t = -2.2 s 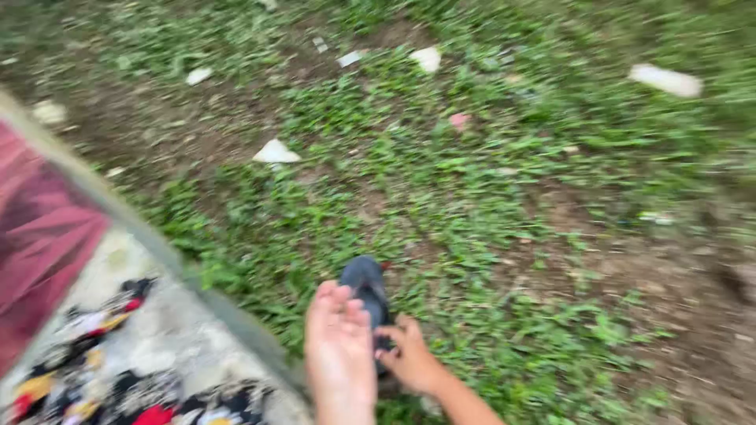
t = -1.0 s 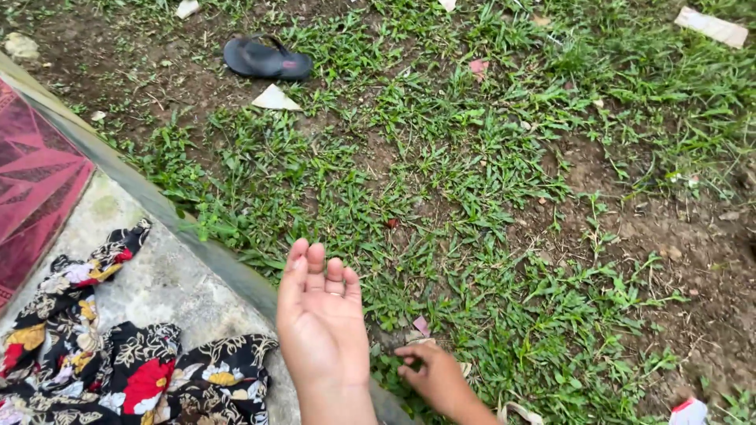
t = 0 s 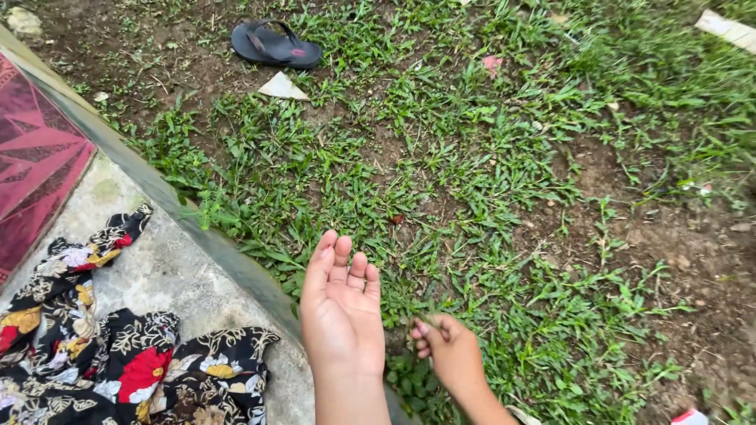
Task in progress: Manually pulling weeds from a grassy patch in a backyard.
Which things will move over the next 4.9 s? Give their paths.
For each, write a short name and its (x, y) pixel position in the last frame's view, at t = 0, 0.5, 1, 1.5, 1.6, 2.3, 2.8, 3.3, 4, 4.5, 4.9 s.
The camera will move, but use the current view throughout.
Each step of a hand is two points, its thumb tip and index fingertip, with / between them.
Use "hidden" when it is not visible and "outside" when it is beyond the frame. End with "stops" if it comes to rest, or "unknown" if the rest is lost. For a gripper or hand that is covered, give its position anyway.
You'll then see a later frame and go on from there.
green weed sprig with a yellow leaf: hidden hidden hidden hidden hidden (470, 297) (532, 273) (543, 239) hidden hidden hidden
small leafy green weed: (418, 328) (359, 199) hidden hidden hidden hidden hidden hidden hidden hidden hidden
left hand: (323, 250)/(330, 235) (321, 251)/(326, 234) (328, 253)/(333, 239) (335, 255)/(342, 239) (335, 255)/(342, 239) (349, 254)/(356, 238) (499, 279)/(496, 267) (467, 280)/(458, 257) (333, 286)/(343, 264) (345, 271)/(357, 251) (330, 275)/(343, 255)
right hand: (425, 323)/(418, 321) (424, 306)/(418, 288) (410, 391)/(398, 385) (417, 384)/(418, 378) (416, 388)/(420, 379) (481, 302)/(481, 299) (558, 276)/(549, 260) (560, 254)/(557, 229) outside/(417, 393) (421, 400)/(419, 395) (432, 352)/(426, 349)

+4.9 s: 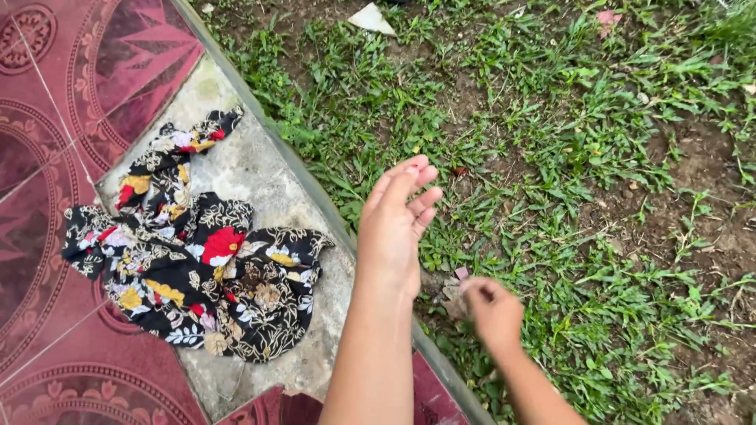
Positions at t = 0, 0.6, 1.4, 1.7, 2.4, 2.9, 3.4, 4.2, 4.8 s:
left hand: (408, 174)/(421, 161) (419, 174)/(433, 163) (426, 173)/(438, 166) (421, 176)/(436, 167) (393, 173)/(405, 165) (416, 176)/(429, 169) (424, 176)/(438, 172) stops
right hand: (471, 289)/(465, 286) (528, 280)/(530, 270) (486, 297)/(501, 305) (503, 291)/(518, 312) (455, 268)/(459, 261) (444, 253)/(448, 252) (525, 212)/(531, 203) (488, 276)/(488, 264) (487, 280)/(490, 273)

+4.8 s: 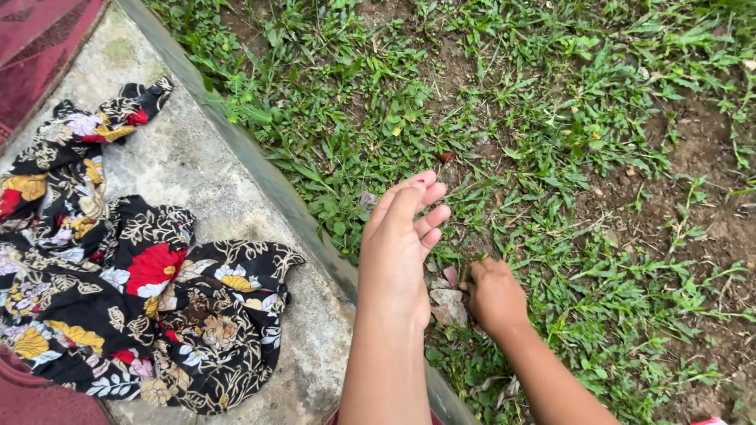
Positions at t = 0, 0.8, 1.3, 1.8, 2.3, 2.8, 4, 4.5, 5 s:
right hand: (470, 287)/(473, 279) (536, 238)/(534, 227) (477, 270)/(483, 255) (473, 269)/(479, 270) (516, 240)/(547, 205) (449, 339)/(465, 343) (484, 339)/(492, 336) (530, 286)/(534, 270) (477, 288)/(485, 265)

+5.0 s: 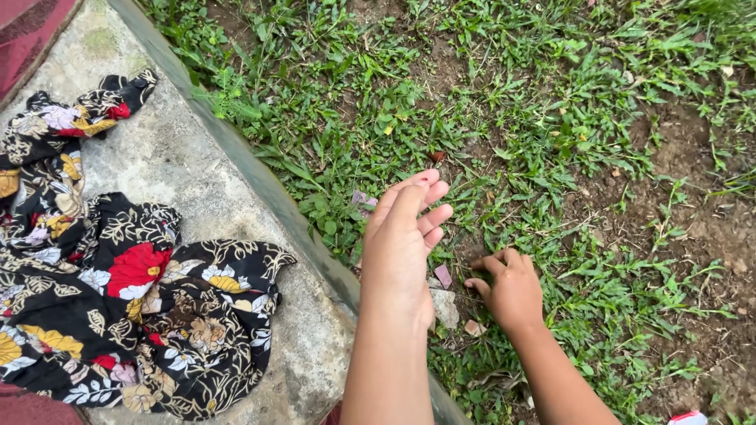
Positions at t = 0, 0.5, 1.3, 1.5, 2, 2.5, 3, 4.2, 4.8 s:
right hand: (467, 288)/(474, 265) (467, 285)/(480, 271) (445, 274)/(471, 270) (457, 272)/(464, 275) (421, 290)/(416, 290) (520, 264)/(517, 247) (493, 281)/(507, 256) (485, 269)/(496, 284) (469, 319)/(477, 328)

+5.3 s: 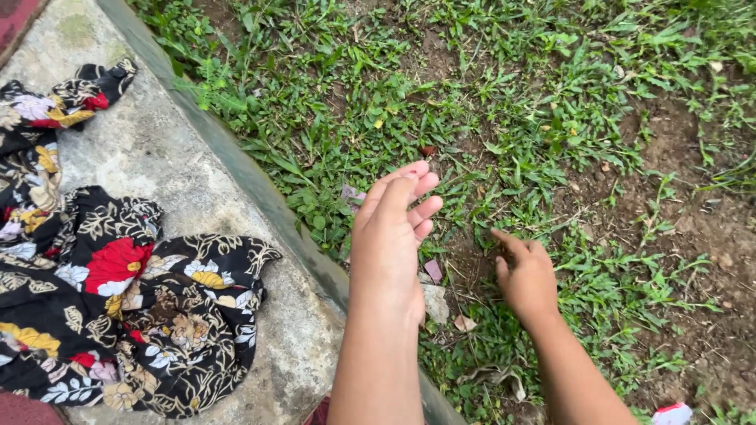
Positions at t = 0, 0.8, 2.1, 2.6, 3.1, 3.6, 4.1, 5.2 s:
left hand: (406, 179)/(423, 166) (410, 176)/(424, 165) (433, 170)/(445, 160) (436, 169)/(450, 160) (438, 168)/(452, 159) (441, 167)/(452, 158) (441, 164)/(454, 156) (449, 168)/(462, 159)
right hand: (500, 260)/(497, 231) (504, 253)/(493, 245) (555, 307)/(544, 268) (547, 332)/(547, 298) (529, 330)/(537, 334) (502, 379)/(506, 382) (516, 331)/(534, 320) (521, 354)/(530, 356)

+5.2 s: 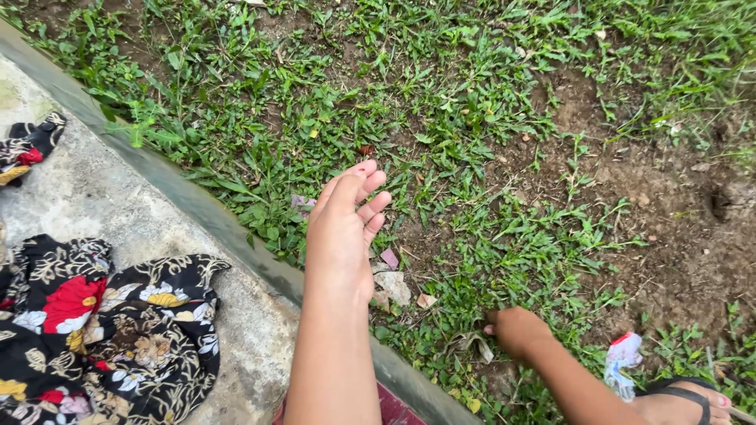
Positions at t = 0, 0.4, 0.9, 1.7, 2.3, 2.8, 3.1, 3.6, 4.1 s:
thin tuft of grass: hidden (473, 327) (520, 167) hidden hidden hidden hidden hidden hidden
left hand: (356, 173)/(370, 163) (356, 173)/(370, 163) (366, 179)/(381, 169) (365, 186)/(377, 178) (361, 182)/(376, 175) (356, 180)/(371, 171) (357, 179)/(373, 170) (357, 183)/(372, 171) (354, 177)/(370, 168)
right hand: (486, 326)/(495, 326) (488, 316)/(496, 325) (537, 234)/(564, 205) (470, 299)/(449, 292) (475, 298)/(466, 287) (456, 323)/(468, 302) (455, 321)/(466, 315) (467, 332)/(476, 333) (492, 278)/(493, 255)

